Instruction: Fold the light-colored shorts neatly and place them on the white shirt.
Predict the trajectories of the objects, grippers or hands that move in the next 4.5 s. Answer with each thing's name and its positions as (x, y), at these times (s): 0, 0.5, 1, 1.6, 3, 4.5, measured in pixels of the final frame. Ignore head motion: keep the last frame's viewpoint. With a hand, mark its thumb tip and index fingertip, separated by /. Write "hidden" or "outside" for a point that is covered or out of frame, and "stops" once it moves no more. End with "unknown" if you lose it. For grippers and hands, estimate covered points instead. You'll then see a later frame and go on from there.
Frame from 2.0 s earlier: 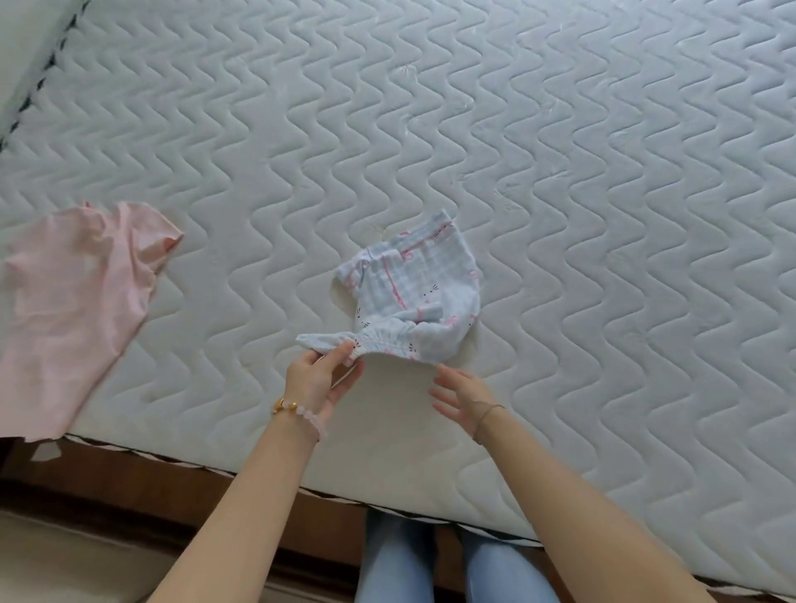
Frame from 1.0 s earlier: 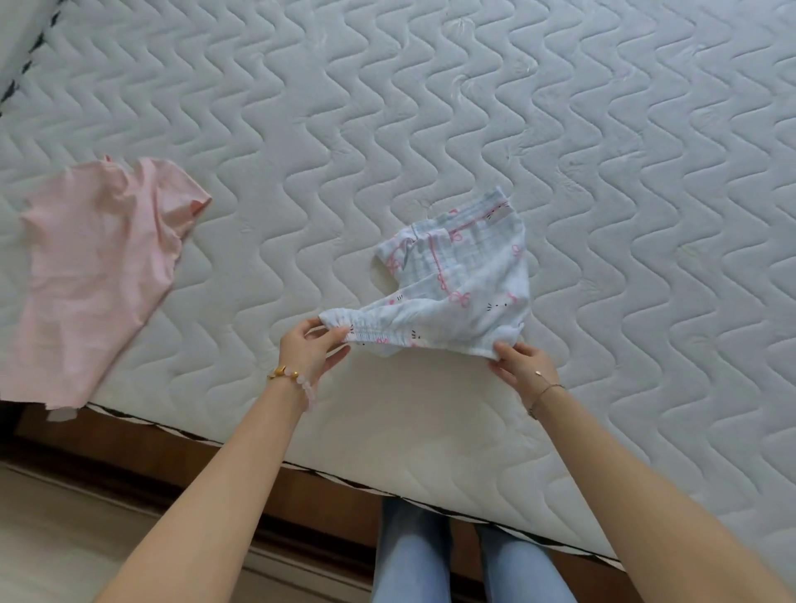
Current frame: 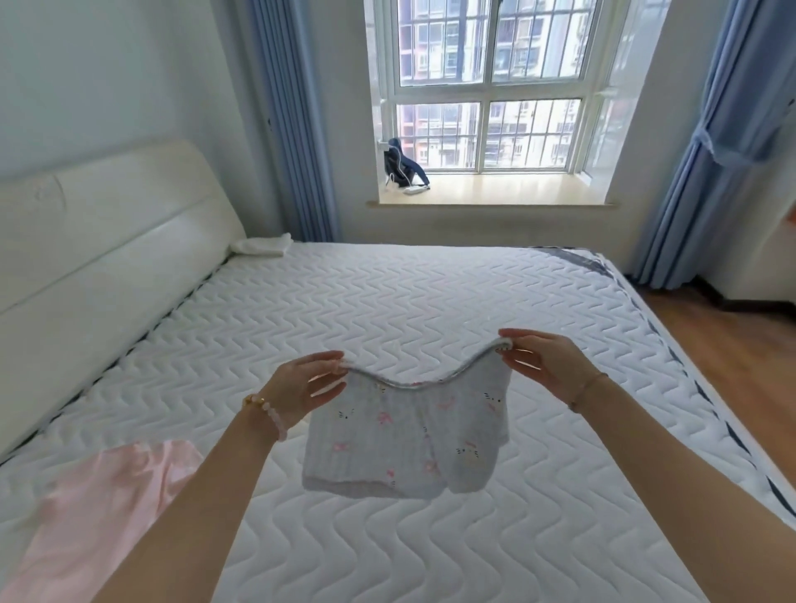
light blue checked shorts: (410, 433) (430, 407) (451, 480) (432, 564) (430, 529) (437, 551)
left hand: (339, 367)/(345, 357) (359, 332)/(358, 332) (361, 423)/(364, 422) (372, 457)/(371, 460) (332, 573)/(324, 568) outside
right hand: (511, 342)/(498, 333) (534, 321)/(532, 319) (561, 420)/(562, 419) (515, 473)/(518, 474) (525, 597)/(528, 594) outside

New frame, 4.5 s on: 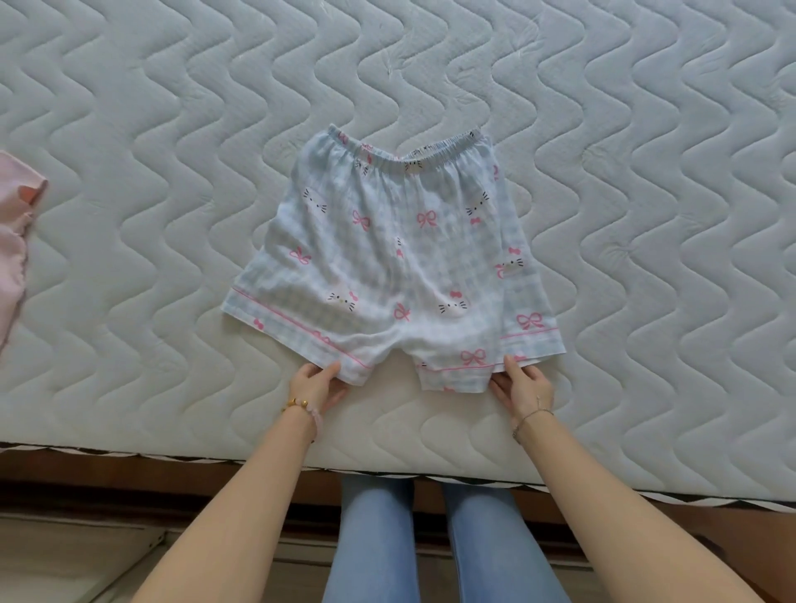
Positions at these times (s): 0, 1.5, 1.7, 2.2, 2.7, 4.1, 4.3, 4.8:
light blue checked shorts: (399, 261) (391, 252) (396, 247) (392, 242) (390, 243) (465, 250) stops
left hand: (339, 364)/(337, 362) (338, 115)/(332, 107) (313, 154)/(307, 146) (272, 221)/(267, 211) (298, 174)/(302, 174) (405, 143)/(400, 133) (406, 194)/(392, 187) (418, 307)/(415, 301)
right hand: (504, 357)/(504, 361) (462, 152)/(488, 143) (435, 229)/(458, 216) (285, 344)/(291, 346) (263, 299)/(273, 305) (522, 353)/(535, 354) (536, 328)/(568, 334) (522, 311)/(526, 314)

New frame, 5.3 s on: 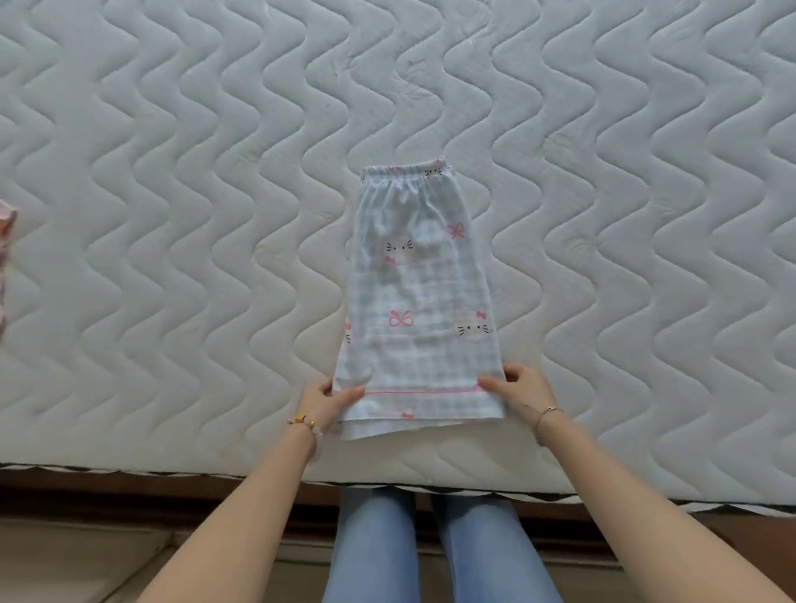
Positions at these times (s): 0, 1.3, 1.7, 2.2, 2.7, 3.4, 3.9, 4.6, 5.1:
light blue checked shorts: (417, 298) (403, 219) (403, 220) (406, 222) (425, 178) hidden hidden hidden hidden
left hand: (365, 386)/(356, 379) (317, 183)/(323, 191) (349, 232)/(336, 227) (374, 222)/(373, 219) (340, 153)/(354, 148) unknown
right hand: (478, 379)/(479, 378) (490, 189)/(488, 191) (451, 216)/(462, 215) (436, 219)/(439, 214) (511, 157)/(509, 152) unknown

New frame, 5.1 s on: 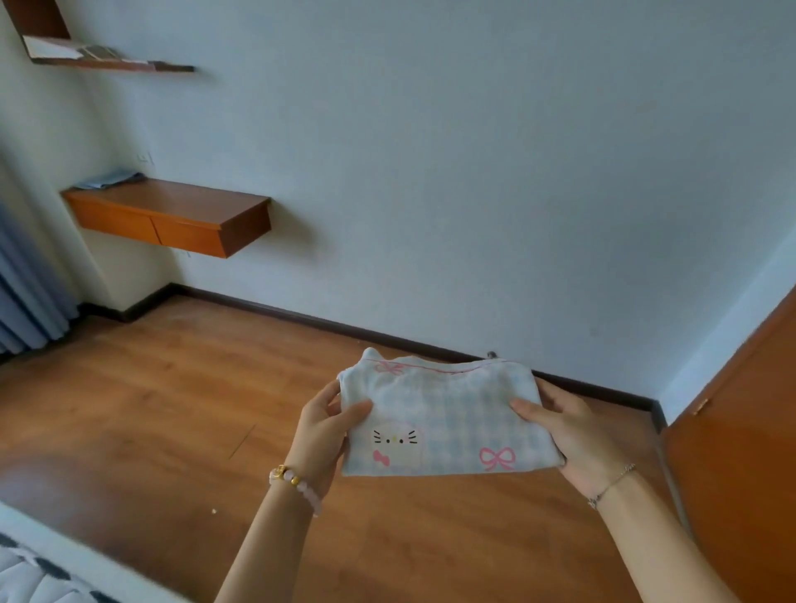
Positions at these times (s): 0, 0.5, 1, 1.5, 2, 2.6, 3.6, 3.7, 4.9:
light blue checked shorts: (445, 416) (385, 291) (273, 222) (108, 209) outside outside outside outside hidden
left hand: (372, 403)/(371, 380) (329, 289)/(329, 282) (223, 237)/(224, 231) (50, 226)/(52, 218) outside outside outside outside unknown
right hand: (504, 403)/(501, 378) (422, 271)/(418, 267) (296, 207)/(290, 203) (131, 192)/(125, 194) outside outside outside outside unknown

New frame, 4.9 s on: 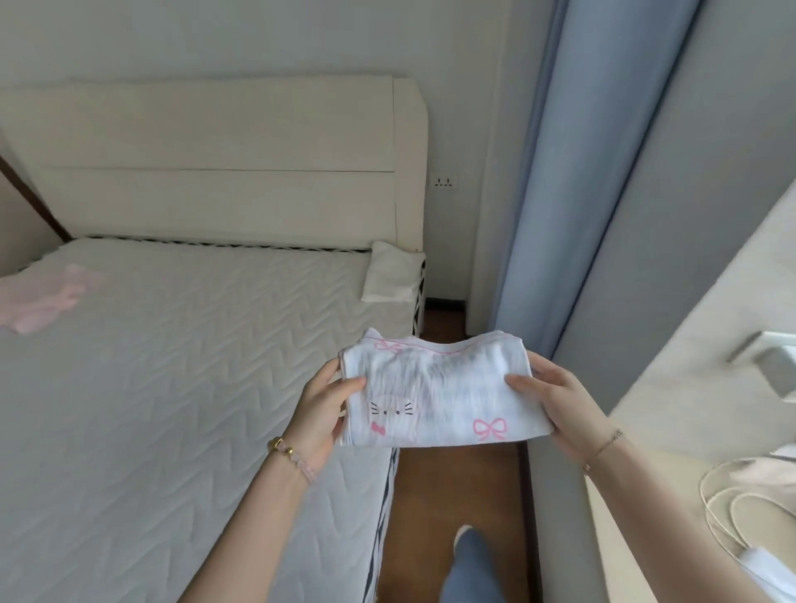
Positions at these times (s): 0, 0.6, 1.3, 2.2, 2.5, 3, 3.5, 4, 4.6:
light blue checked shorts: (440, 392) (427, 242) (387, 217) (389, 269) (392, 269) (390, 263) (391, 264) (391, 267) (389, 200)
left hand: (366, 379)/(372, 355) (387, 243)/(384, 237) (363, 229)/(356, 224) (395, 283)/(390, 285) (397, 283)/(391, 288) (377, 274)/(373, 283) (379, 280)/(375, 285) (395, 283)/(389, 287) (335, 206)/(319, 213)
right hand: (506, 376)/(492, 354) (460, 239)/(453, 231) (407, 214)/(402, 210) (405, 257)/(404, 256) (407, 255)/(406, 255) (386, 252)/(391, 251) (393, 251)/(394, 251) (404, 256)/(401, 253) (362, 177)/(351, 169)

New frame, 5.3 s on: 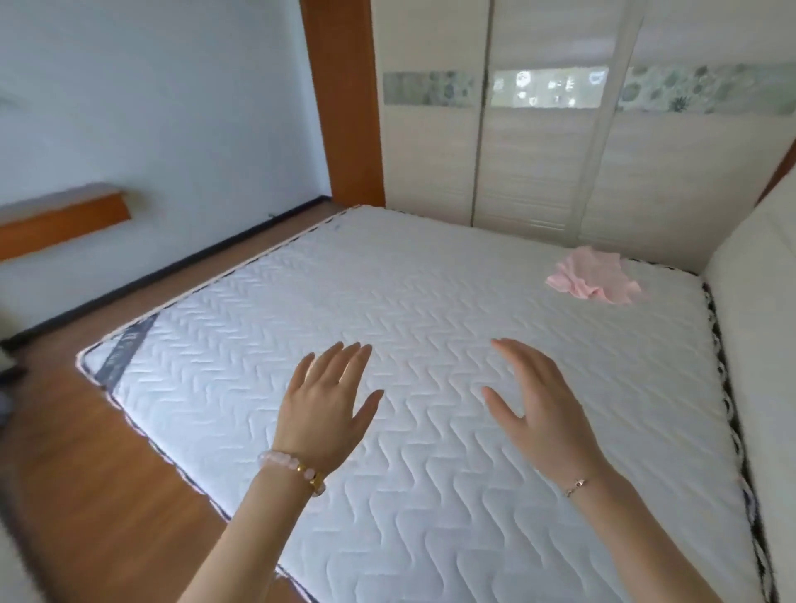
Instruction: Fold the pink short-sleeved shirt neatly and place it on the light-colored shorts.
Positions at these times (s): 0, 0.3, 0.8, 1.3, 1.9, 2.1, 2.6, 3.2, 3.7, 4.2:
left hand: (376, 388)/(362, 355) (223, 424)/(200, 390) outside outside outside outside outside outside (46, 151)/(55, 152) (139, 142)/(147, 143)
right hand: (486, 385)/(490, 345) (340, 380)/(340, 339) (72, 347)/(80, 308) outside outside outside outside (2, 172)/(13, 163) (80, 150)/(93, 145) (155, 142)/(170, 141)

